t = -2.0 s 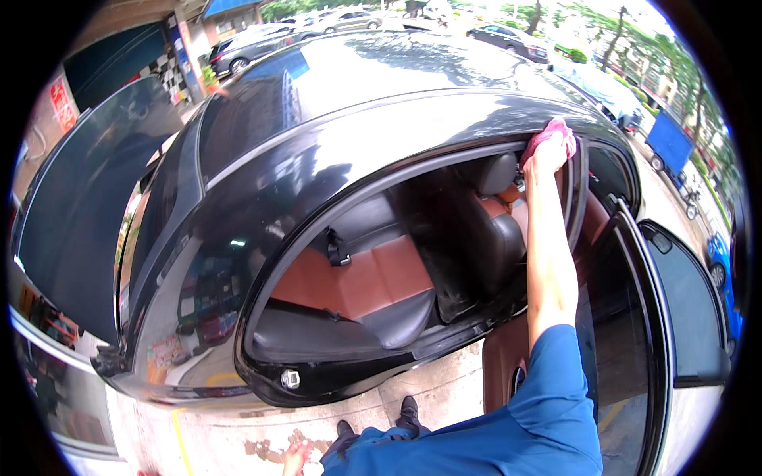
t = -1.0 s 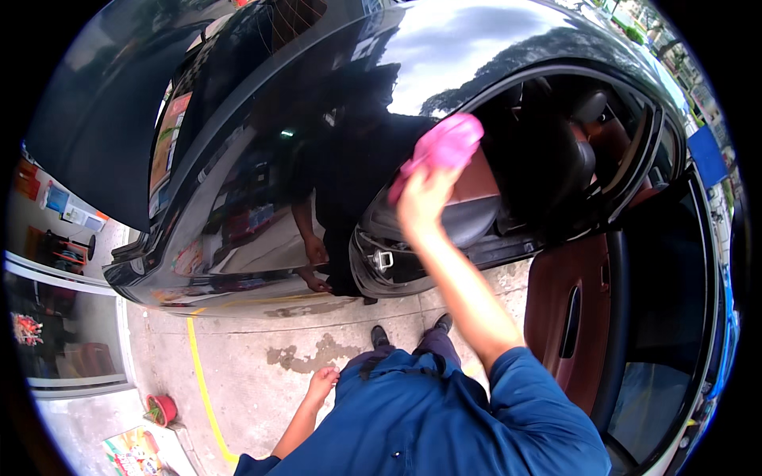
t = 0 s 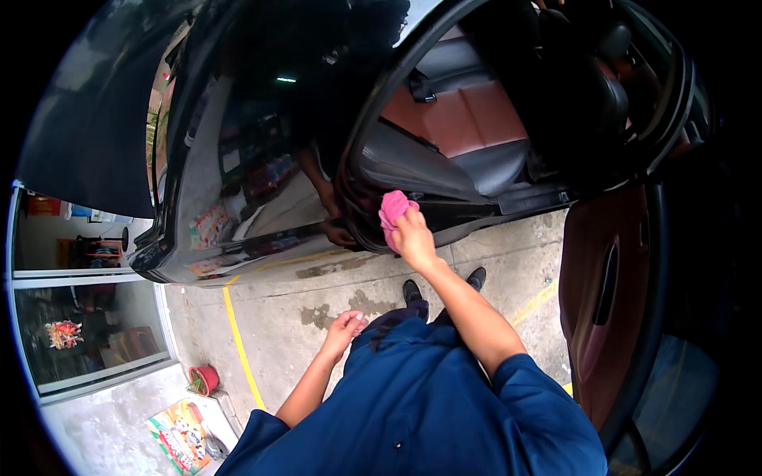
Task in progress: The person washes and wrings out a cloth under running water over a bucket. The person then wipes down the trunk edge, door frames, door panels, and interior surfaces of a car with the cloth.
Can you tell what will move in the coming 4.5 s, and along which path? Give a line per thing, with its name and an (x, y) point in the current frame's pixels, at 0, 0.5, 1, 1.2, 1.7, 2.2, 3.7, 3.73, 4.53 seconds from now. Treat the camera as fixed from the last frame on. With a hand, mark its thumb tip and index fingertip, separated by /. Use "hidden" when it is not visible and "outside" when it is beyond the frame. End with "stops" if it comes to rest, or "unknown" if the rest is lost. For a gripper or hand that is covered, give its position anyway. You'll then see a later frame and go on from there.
pink cloth: (394, 214) (400, 238) (421, 252) (443, 249) (434, 238) (434, 210) (415, 219) (418, 218) (456, 218)
left hand: (358, 316)/(361, 315) (359, 325)/(363, 326) (360, 329)/(364, 330) (356, 335)/(361, 336) (354, 341)/(357, 342) (357, 340)/(360, 341) (361, 351)/(361, 350) (360, 351)/(360, 350) (399, 335)/(397, 338)
right hand: (396, 226)/(398, 210) (388, 251)/(383, 240) (426, 256)/(425, 247) (427, 254)/(425, 237) (429, 259)/(427, 244) (412, 231)/(409, 212) (406, 234)/(397, 221) (413, 231)/(405, 219) (456, 229)/(453, 221)

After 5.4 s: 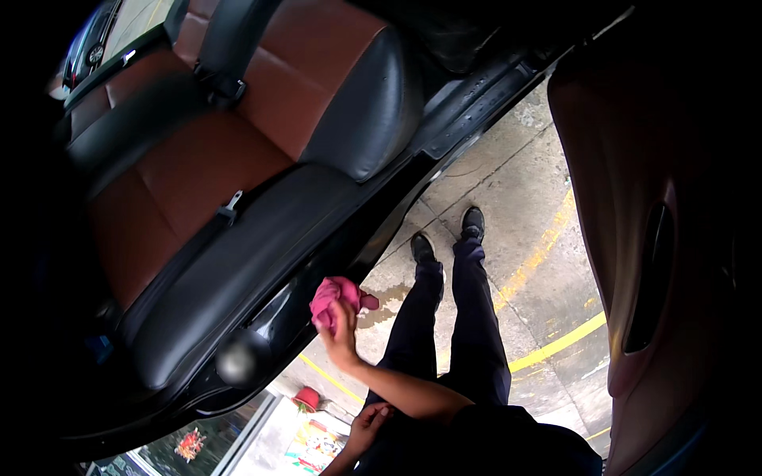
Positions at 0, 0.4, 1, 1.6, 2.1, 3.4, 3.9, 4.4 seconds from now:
pink cloth: (336, 301) (489, 151) (442, 136) (496, 94) (456, 121) (396, 204) (434, 206) (467, 217)
left hand: (385, 409)/(391, 403) (402, 354)/(405, 349) (400, 323)/(402, 319) (432, 285)/(426, 278) (445, 274)/(437, 261) (452, 272)/(442, 262) (431, 243)/(439, 241) (505, 243)/(502, 224)
right hand: (323, 316)/(339, 292) (502, 138)/(505, 136) (446, 132)/(451, 114) (511, 87)/(516, 80) (484, 108)/(486, 97) (405, 202)/(408, 184) (447, 225)/(433, 212) (488, 225)/(490, 214)

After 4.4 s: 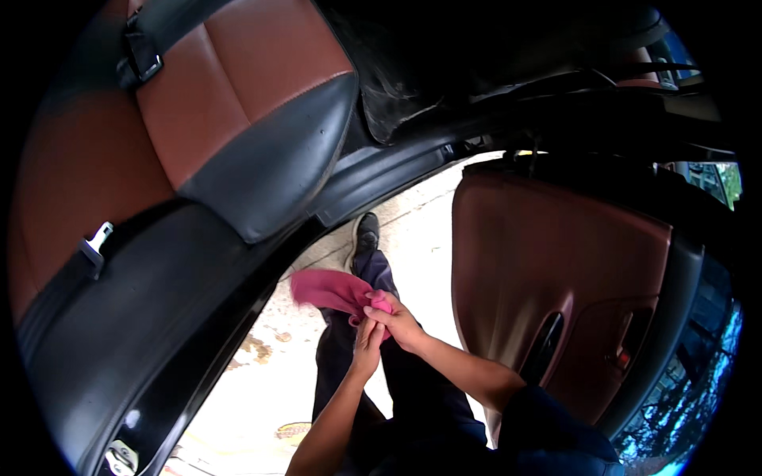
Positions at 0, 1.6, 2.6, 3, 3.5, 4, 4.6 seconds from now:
pink cloth: (345, 296) (434, 322) (473, 232) (454, 320) (457, 163) (477, 248) (446, 188)
left hand: (384, 325)/(379, 305) (400, 321)/(398, 306) (365, 364)/(365, 362) (363, 371)/(362, 369) (362, 381)/(363, 378) (364, 387)/(367, 384) (380, 394)/(382, 389)
right hand: (370, 309)/(368, 296) (426, 332)/(423, 307) (468, 245)/(464, 233) (453, 321)/(457, 310) (464, 164)/(464, 152) (467, 284)/(470, 277) (462, 214)/(462, 206)

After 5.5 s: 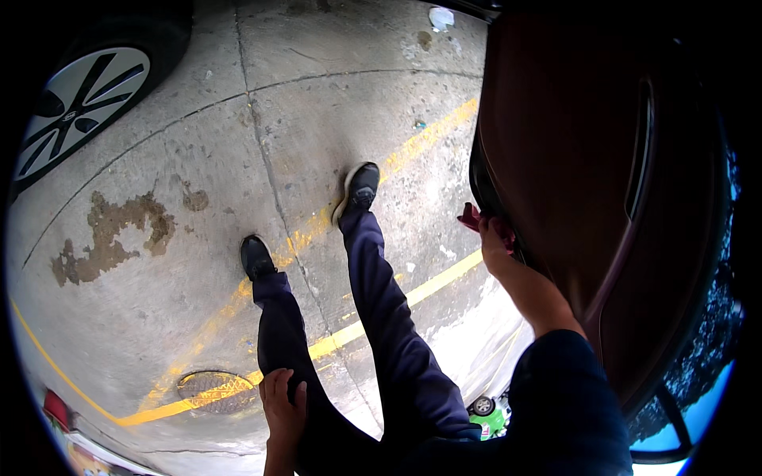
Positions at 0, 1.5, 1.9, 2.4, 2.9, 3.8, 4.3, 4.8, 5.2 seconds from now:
pink cloth: (486, 226) (397, 394) (410, 313) (530, 338) (619, 461) (648, 458) (525, 370) (580, 417) (568, 414)
left hand: (303, 387)/(292, 373) (410, 389)/(402, 362) (432, 396)/(424, 376) (345, 471)/(331, 457) outside outside outside outside outside
right hand: (507, 242)/(498, 226) (407, 392)/(405, 375) (420, 312)/(426, 305) (537, 337)/(546, 327) (625, 460)/(625, 456) (658, 452)/(659, 452) (531, 375)/(529, 366) (578, 423)/(576, 412) (572, 414)/(569, 401)

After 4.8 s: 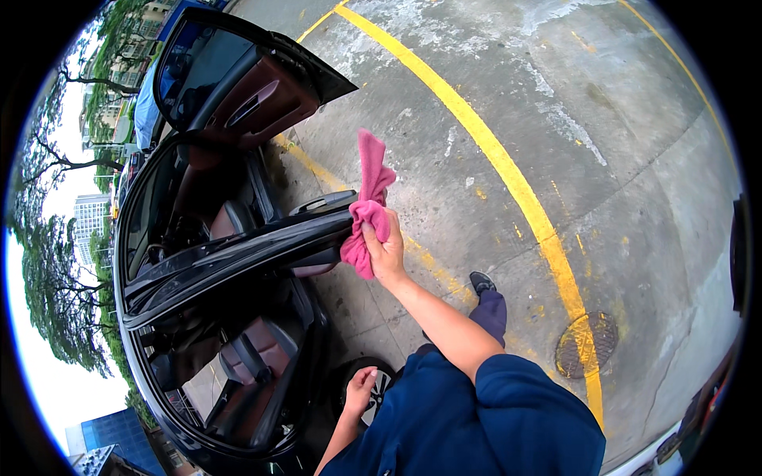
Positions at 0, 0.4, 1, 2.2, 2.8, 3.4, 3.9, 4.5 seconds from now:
pink cloth: (368, 218) (379, 229) (386, 237) (130, 317) (131, 315) (172, 258) (237, 303) (331, 338)
left hand: (374, 371)/(376, 369) (382, 366)/(382, 364) (382, 365)/(381, 362) (322, 367)/(326, 364) (285, 339)/(290, 337) (280, 343)/(284, 342) (276, 354)/(285, 348) (330, 346)/(339, 336)
right hand: (370, 223)/(374, 208) (376, 219)/(379, 209) (395, 219)/(393, 208) (147, 322)/(132, 326) (137, 315)/(129, 317) (184, 269)/(183, 262) (232, 295)/(234, 292) (344, 354)/(344, 349)

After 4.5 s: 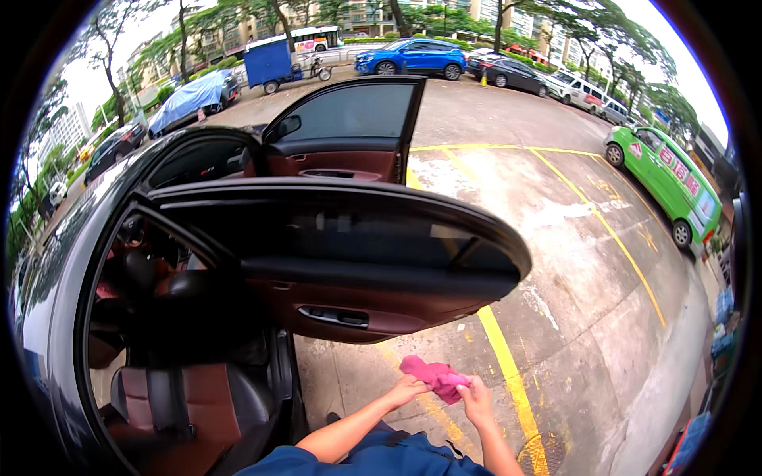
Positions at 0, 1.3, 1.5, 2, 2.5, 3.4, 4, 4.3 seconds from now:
pink cloth: (435, 377) (569, 270) (571, 259) (540, 234) (491, 198) (402, 200) (337, 215) (254, 190)
left hand: (430, 386)/(434, 380) (581, 268)/(575, 264) (578, 258)/(570, 252) (521, 243)/(509, 242) (496, 189)/(490, 188) (425, 176)/(411, 176) (342, 213)/(332, 225) (320, 220)/(313, 228)
right hand: (455, 388)/(456, 382) (582, 280)/(574, 280) (579, 261)/(575, 261) (547, 217)/(551, 216) (498, 182)/(494, 181) (391, 203)/(389, 217) (329, 196)/(325, 215) (252, 176)/(242, 191)

